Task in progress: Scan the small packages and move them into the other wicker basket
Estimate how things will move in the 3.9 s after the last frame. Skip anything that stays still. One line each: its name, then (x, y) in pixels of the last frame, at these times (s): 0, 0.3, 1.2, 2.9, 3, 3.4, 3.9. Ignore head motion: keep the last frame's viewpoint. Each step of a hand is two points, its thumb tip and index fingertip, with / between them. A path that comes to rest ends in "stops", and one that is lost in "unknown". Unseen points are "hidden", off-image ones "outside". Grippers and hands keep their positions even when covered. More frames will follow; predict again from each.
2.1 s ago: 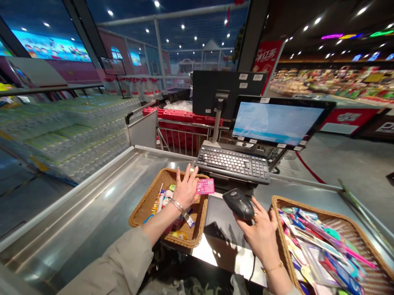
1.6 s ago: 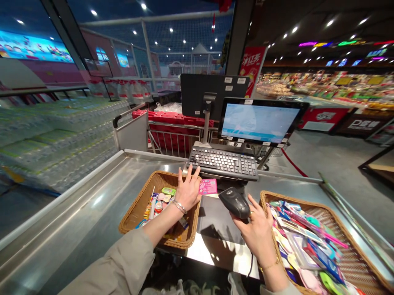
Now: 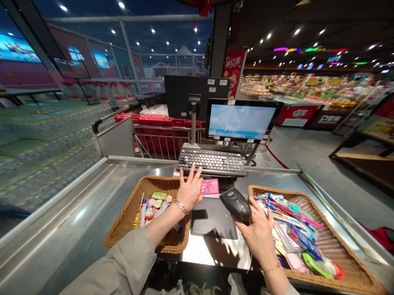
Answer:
black handheld barcode scanner: (236, 205) (248, 208) (290, 221) (368, 259) (352, 249) (300, 217) (244, 199)
flat pink package: (209, 187) (218, 188) (245, 192) (290, 220) stops
left hand: (201, 192)/(203, 179) (211, 192)/(213, 180) (243, 194)/(245, 183) (278, 206)/(281, 192) (270, 204)/(272, 189) (241, 200)/(242, 185) (206, 203)/(205, 186)
right hand: (234, 217)/(236, 212) (244, 219)/(247, 212) (282, 233)/(286, 228) (357, 263)/(361, 269) unknown

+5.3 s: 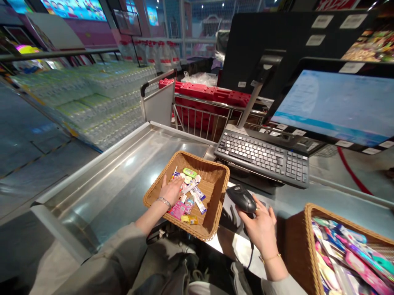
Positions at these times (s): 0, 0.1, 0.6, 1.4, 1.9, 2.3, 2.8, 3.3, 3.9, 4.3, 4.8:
black handheld barcode scanner: (242, 199) (241, 198) (239, 195) (239, 193) (240, 194) (243, 196) (248, 199) (254, 204) (264, 212) (269, 216) (271, 221)
small cream and green packet: (196, 179) (196, 179) (196, 179) (196, 179) (196, 179) (196, 181) (202, 178) (214, 179) (233, 182) (243, 185) (248, 188)
left hand: (181, 191)/(186, 180) (181, 191)/(186, 181) (183, 185)/(186, 177) (186, 180)/(185, 176) (189, 186)/(187, 182) (191, 188)/(190, 182) (198, 181)/(199, 176) (207, 181)/(211, 173) (225, 186)/(229, 175) (233, 186)/(238, 177) (237, 189)/(243, 179)
right hand: (238, 208)/(241, 205) (237, 207)/(240, 204) (234, 203)/(238, 201) (234, 200)/(237, 199) (235, 201)/(238, 200) (239, 204)/(241, 202) (244, 208)/(246, 206) (252, 216)/(252, 211) (261, 227)/(262, 220) (267, 232)/(268, 225) (270, 236)/(270, 230)

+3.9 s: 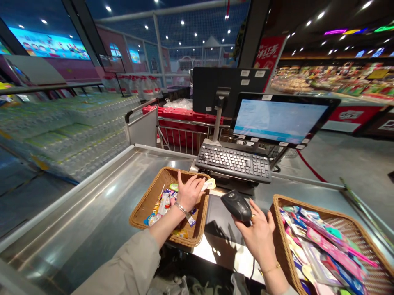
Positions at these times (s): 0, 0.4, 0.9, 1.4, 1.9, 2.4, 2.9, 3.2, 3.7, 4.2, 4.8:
black handheld barcode scanner: (237, 206) (240, 208) (242, 211) (244, 213) (243, 213) (244, 213) (256, 212) (268, 218) (290, 229) (325, 251) (382, 288)
small cream and green packet: (209, 184) (215, 184) (219, 186) (221, 187) (221, 187) (222, 186) (230, 186) (242, 189) (265, 195) (294, 209) (325, 226)
left hand: (205, 191)/(207, 180) (210, 189)/(213, 180) (214, 190)/(217, 181) (216, 191)/(219, 182) (216, 191)/(220, 181) (217, 190)/(220, 181) (223, 190)/(228, 181) (234, 191)/(239, 182) (254, 197)/(259, 188) (277, 208)/(286, 200) (303, 221)/(313, 214)
right hand: (236, 218)/(237, 213) (240, 221)/(241, 216) (241, 223)/(242, 219) (243, 226)/(244, 223) (244, 227)/(244, 223) (245, 226)/(246, 223) (255, 226)/(256, 218) (266, 230)/(269, 221) (287, 242)/(292, 233) (316, 260)/(323, 254) outside/(372, 292)

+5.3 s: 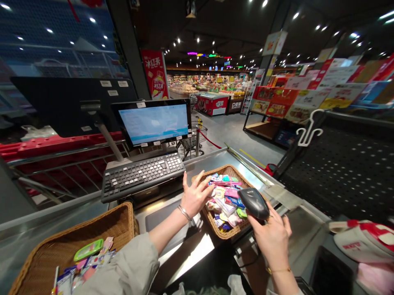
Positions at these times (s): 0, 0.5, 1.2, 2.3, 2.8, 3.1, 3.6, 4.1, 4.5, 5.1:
black handheld barcode scanner: (254, 203) (261, 203) (244, 197) (177, 199) (151, 215) (143, 224) (141, 228) (140, 227) (144, 225) (144, 226)
left hand: (211, 194)/(215, 187) (217, 201)/(225, 194) (202, 201)/(206, 188) (143, 227)/(143, 210) (113, 253)/(109, 233) (96, 267)/(95, 246) (89, 273)/(94, 252) (99, 269)/(103, 256) (112, 260)/(111, 256) (92, 248)/(94, 244)
right hand: (249, 213)/(253, 211) (256, 212)/(259, 209) (239, 206)/(244, 202) (174, 211)/(181, 204) (149, 227)/(156, 220) (141, 235)/(148, 228) (139, 240)/(145, 235) (138, 239)/(145, 233) (141, 237)/(148, 233) (142, 237)/(148, 233)

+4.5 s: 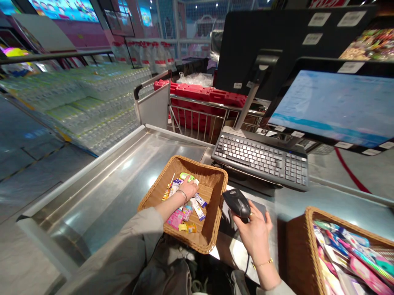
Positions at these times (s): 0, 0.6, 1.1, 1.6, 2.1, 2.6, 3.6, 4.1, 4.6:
black handheld barcode scanner: (237, 203) (238, 205) (242, 208) (248, 210) (250, 212) (251, 215) (274, 230) (285, 239) (290, 241)
white and purple stick package: (195, 183) (199, 187) (199, 190) (199, 189) (200, 191) (202, 185) (239, 186) (249, 189) (261, 193)
left hand: (196, 195)/(196, 191) (193, 179)/(194, 177) (192, 188)/(192, 183) (190, 193)/(190, 189) (189, 187)/(190, 188) (192, 186)/(193, 183) (222, 186)/(225, 181) unknown
right hand: (233, 213)/(236, 212) (235, 215)/(238, 213) (240, 218)/(241, 216) (245, 220)/(247, 217) (246, 222)/(249, 219) (249, 227)/(252, 222) (272, 248)/(272, 238) (283, 256)/(283, 249) (290, 261)/(288, 254)

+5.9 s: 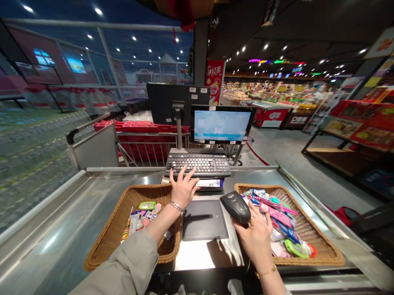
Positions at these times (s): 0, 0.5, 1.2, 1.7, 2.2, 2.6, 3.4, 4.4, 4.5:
black handheld barcode scanner: (236, 207) (258, 214) (302, 229) (335, 242) (353, 253) (319, 229) (242, 200) (197, 203) (196, 203)
white and purple stick package: (210, 184) (228, 186) (254, 194) (272, 200) (296, 210) hidden hidden hidden hidden
left hand: (198, 186)/(200, 181) (215, 187)/(217, 183) (240, 192)/(242, 187) (255, 194)/(260, 191) (277, 201)/(287, 195) (261, 194)/(265, 186) (203, 194)/(205, 185) (153, 213)/(156, 204) (153, 214)/(157, 205)
right hand: (234, 218)/(237, 211) (253, 224)/(257, 217) (295, 238)/(302, 235) (327, 250)/(332, 250) (343, 257)/(346, 263) (311, 236)/(316, 235) (240, 210)/(243, 207) (196, 211)/(199, 208) (196, 212)/(198, 208)

